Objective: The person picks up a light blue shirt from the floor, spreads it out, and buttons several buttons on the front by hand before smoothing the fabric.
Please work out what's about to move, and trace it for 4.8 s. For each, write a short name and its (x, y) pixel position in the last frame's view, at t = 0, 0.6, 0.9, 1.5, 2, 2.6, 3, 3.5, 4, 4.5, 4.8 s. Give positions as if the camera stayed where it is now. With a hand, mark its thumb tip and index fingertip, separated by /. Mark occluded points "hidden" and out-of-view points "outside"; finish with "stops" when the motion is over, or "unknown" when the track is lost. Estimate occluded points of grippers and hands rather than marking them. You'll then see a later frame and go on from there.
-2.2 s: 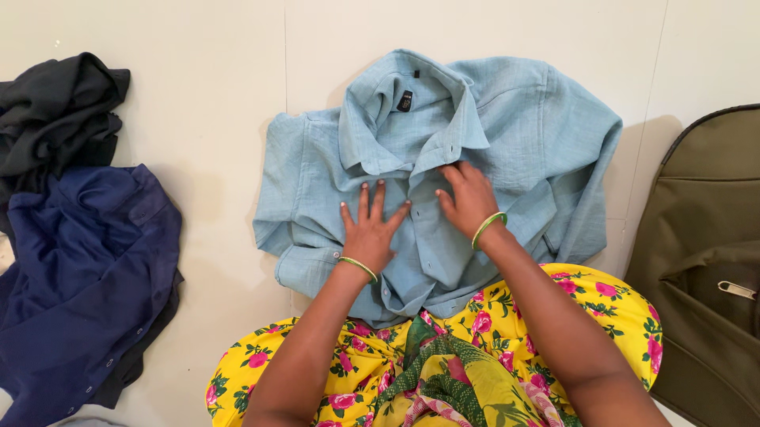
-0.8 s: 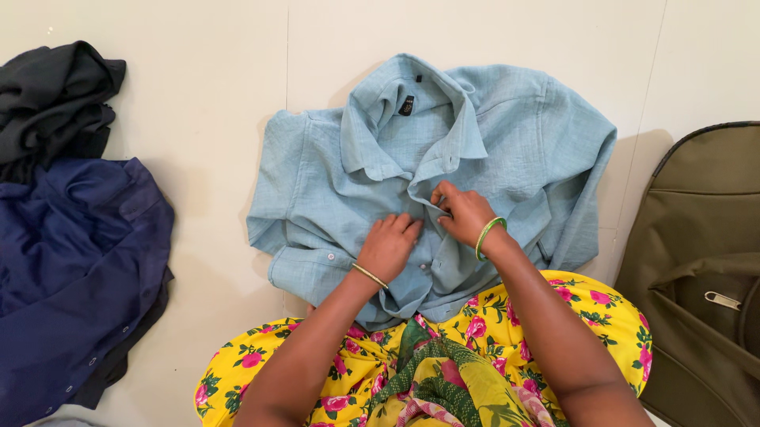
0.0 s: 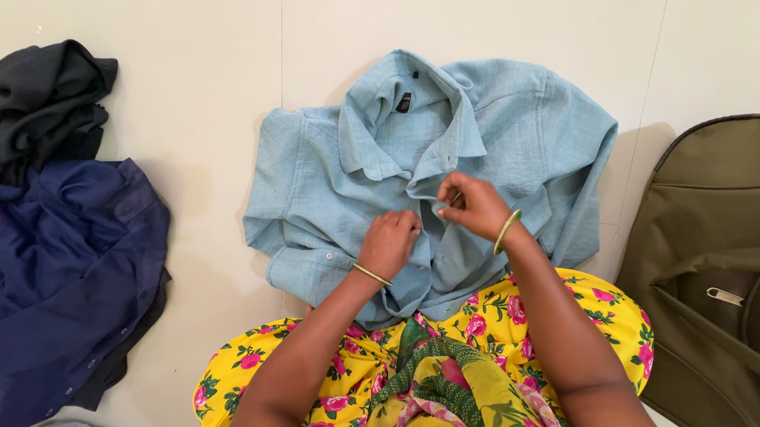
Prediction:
left hand: (418, 231)/(413, 226) (421, 246)/(418, 236) (411, 248)/(414, 212) (423, 225)/(420, 220) (426, 225)/(424, 217) (420, 226)/(413, 218) (423, 225)/(415, 216) (421, 218)/(416, 213) (422, 217)/(414, 208) (416, 213)/(407, 203) (412, 214)/(404, 204)
right hand: (440, 217)/(443, 201) (450, 220)/(455, 206) (449, 227)/(451, 213) (443, 225)/(444, 209) (442, 208)/(450, 198) (427, 217)/(434, 205) (430, 216)/(437, 205) (433, 216)/(441, 205) (429, 216)/(437, 205) (419, 220)/(427, 210) (417, 222)/(425, 209)

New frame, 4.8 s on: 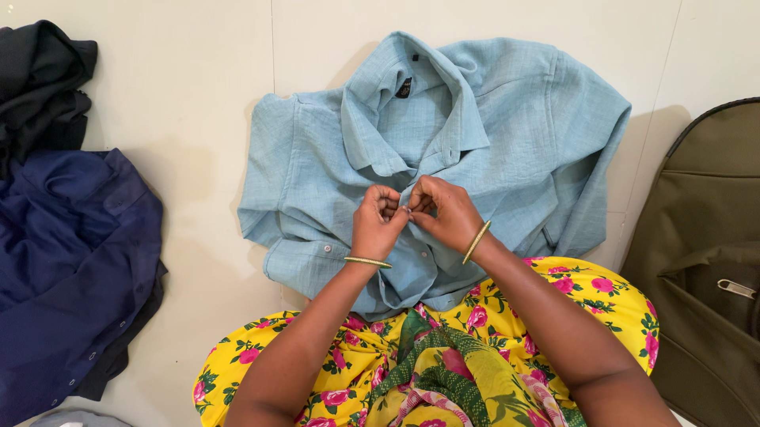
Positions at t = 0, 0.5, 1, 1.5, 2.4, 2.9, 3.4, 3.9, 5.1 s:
light blue shirt: (420, 170) (417, 166) (417, 166) (424, 172) (404, 178) (407, 180) (407, 169) (406, 177) (390, 167)
left hand: (405, 207)/(397, 198) (405, 203)/(389, 194) (404, 213)/(400, 185) (394, 217)/(387, 189) (403, 277)/(396, 242) (383, 262)/(393, 240) (381, 262)/(382, 244) (393, 231)/(383, 213) (377, 227)/(376, 221)
right hand: (411, 216)/(417, 202) (412, 206)/(420, 192) (434, 187)/(425, 169) (456, 201)/(451, 168) (425, 256)/(412, 238) (422, 264)/(416, 243) (432, 244)/(424, 238) (445, 281)/(445, 272) (402, 233)/(393, 224)

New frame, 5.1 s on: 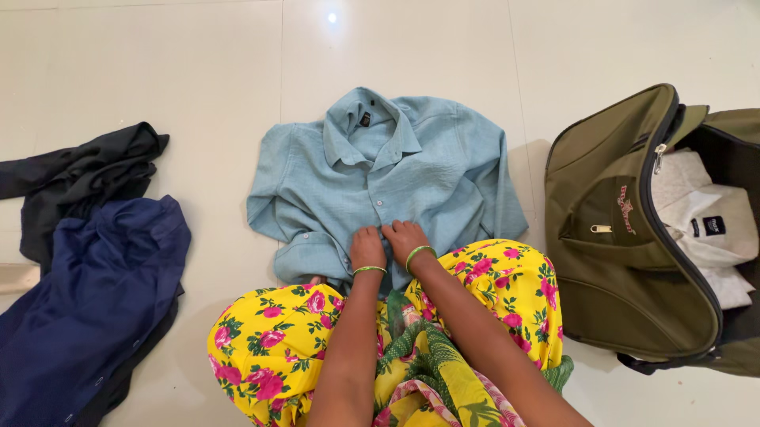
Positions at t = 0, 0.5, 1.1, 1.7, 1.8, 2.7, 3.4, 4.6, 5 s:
left hand: (374, 238)/(373, 234) (366, 233)/(369, 229) (369, 237)/(366, 232) (371, 236)/(366, 231) (370, 235)/(365, 232) (389, 234)/(384, 230) stops
right hand: (393, 239)/(386, 232) (399, 232)/(389, 225) (405, 227)/(404, 223) (410, 227)/(413, 223) (409, 231)/(411, 227) (400, 235)/(406, 231) (401, 231)/(407, 225) (397, 235)/(403, 230) (394, 241)/(400, 235)

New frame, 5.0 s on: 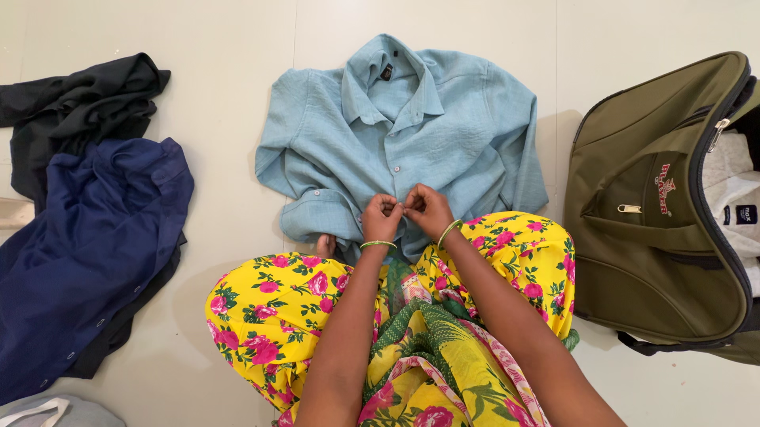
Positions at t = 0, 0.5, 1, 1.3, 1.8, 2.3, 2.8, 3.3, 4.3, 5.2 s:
light blue shirt: (398, 146) (397, 147) (399, 145) (399, 146) (398, 145) (397, 136) (396, 130) (386, 137) (386, 134) (386, 141)
left hand: (401, 203)/(395, 203) (399, 204)/(393, 204) (403, 202)/(397, 201) (403, 196)/(397, 192) (376, 200)/(378, 190) (393, 200)/(381, 175) (357, 184)/(352, 168) (346, 208)/(344, 203) (362, 222)/(347, 217) (368, 214)/(370, 213)
right hand: (404, 211)/(410, 205) (403, 211)/(408, 203) (410, 201)/(415, 197) (412, 196)/(417, 191) (435, 199)/(434, 186) (430, 194)/(425, 169) (439, 184)/(437, 163) (405, 224)/(404, 210) (404, 230)/(409, 226) (392, 226)/(396, 222)

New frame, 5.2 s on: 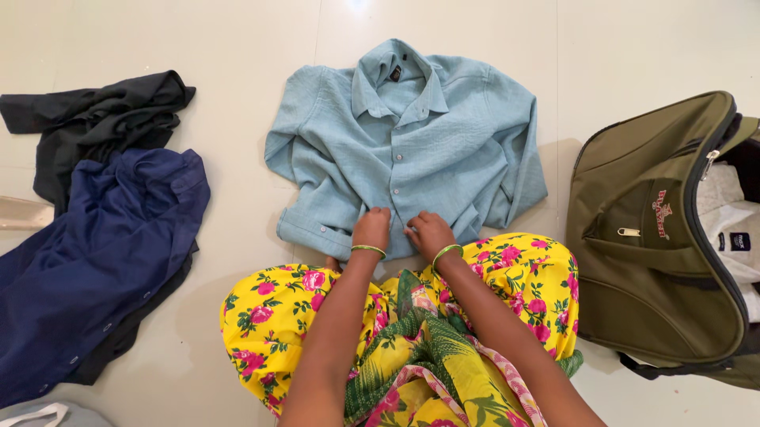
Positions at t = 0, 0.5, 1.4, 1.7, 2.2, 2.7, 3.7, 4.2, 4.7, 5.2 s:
left hand: (383, 219)/(384, 217) (377, 221)/(377, 218) (394, 218)/(392, 214) (397, 219)/(394, 214) (404, 215)/(399, 209) (409, 214)/(406, 204) (404, 212)/(401, 207) stops
right hand: (406, 230)/(410, 227) (406, 237)/(412, 222) (419, 223)/(423, 222) (420, 228)/(421, 222) (417, 216)/(418, 213) (416, 214)/(415, 210) (410, 217)/(409, 210) (411, 219)/(409, 212) (413, 213)/(411, 213) (406, 223)/(411, 219)

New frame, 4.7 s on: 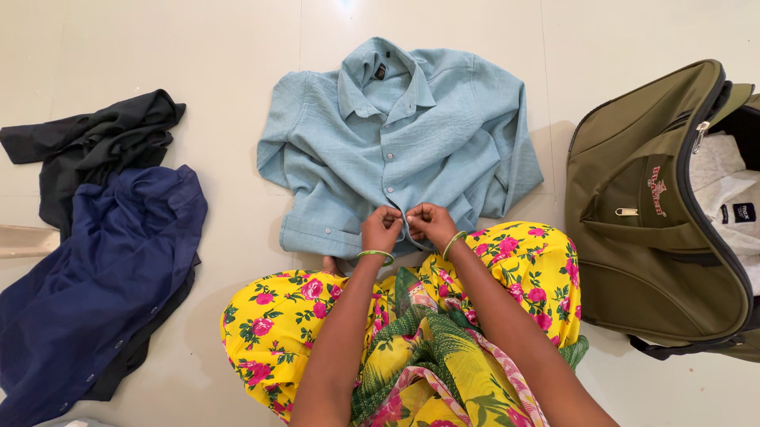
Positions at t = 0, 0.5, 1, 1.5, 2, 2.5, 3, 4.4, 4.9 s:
left hand: (401, 219)/(398, 216) (401, 219)/(394, 216) (398, 223)/(391, 220) (398, 222)/(389, 217) (401, 218)/(387, 211) (399, 218)/(386, 213) (400, 219)/(393, 214) (377, 203)/(380, 193) (398, 244)/(392, 231)
right hand: (410, 216)/(408, 217) (404, 227)/(408, 222) (404, 232)/(406, 225) (403, 228)/(406, 221) (404, 221)/(405, 218) (404, 220)/(405, 219) (407, 220)/(408, 220) (451, 200)/(443, 185) (440, 233)/(435, 231)

